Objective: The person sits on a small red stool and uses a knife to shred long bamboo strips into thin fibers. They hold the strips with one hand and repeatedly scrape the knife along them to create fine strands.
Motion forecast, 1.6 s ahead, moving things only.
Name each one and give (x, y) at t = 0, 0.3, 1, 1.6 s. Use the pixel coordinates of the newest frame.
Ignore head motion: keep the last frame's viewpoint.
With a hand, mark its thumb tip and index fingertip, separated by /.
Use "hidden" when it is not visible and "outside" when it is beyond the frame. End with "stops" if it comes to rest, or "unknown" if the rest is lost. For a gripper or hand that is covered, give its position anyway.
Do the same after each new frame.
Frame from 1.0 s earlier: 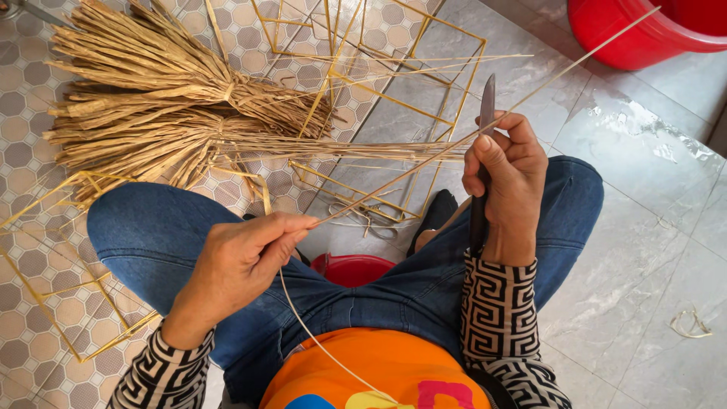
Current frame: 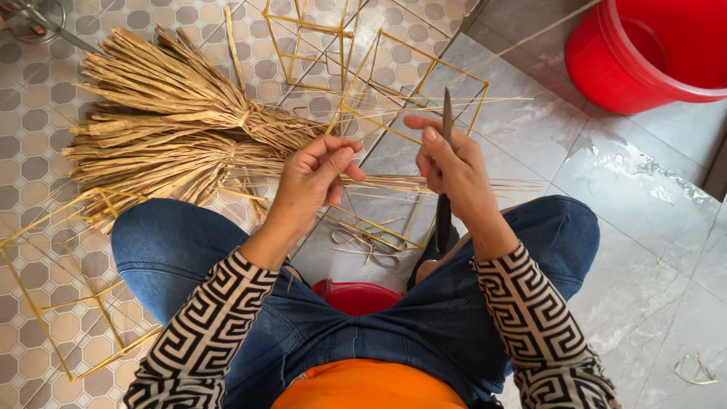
knife with black handle: (445, 170) (443, 148) (477, 151) (476, 157)
long thin bamboo strip: (437, 100) (425, 105) (453, 126) (455, 128)
left hand: (348, 152)/(358, 148) (358, 167)/(367, 165) (359, 175)/(367, 175) (337, 153)/(341, 144)
right hand: (429, 132)/(410, 125) (421, 113)/(415, 115) (463, 111)/(457, 118) (458, 119)/(452, 127)

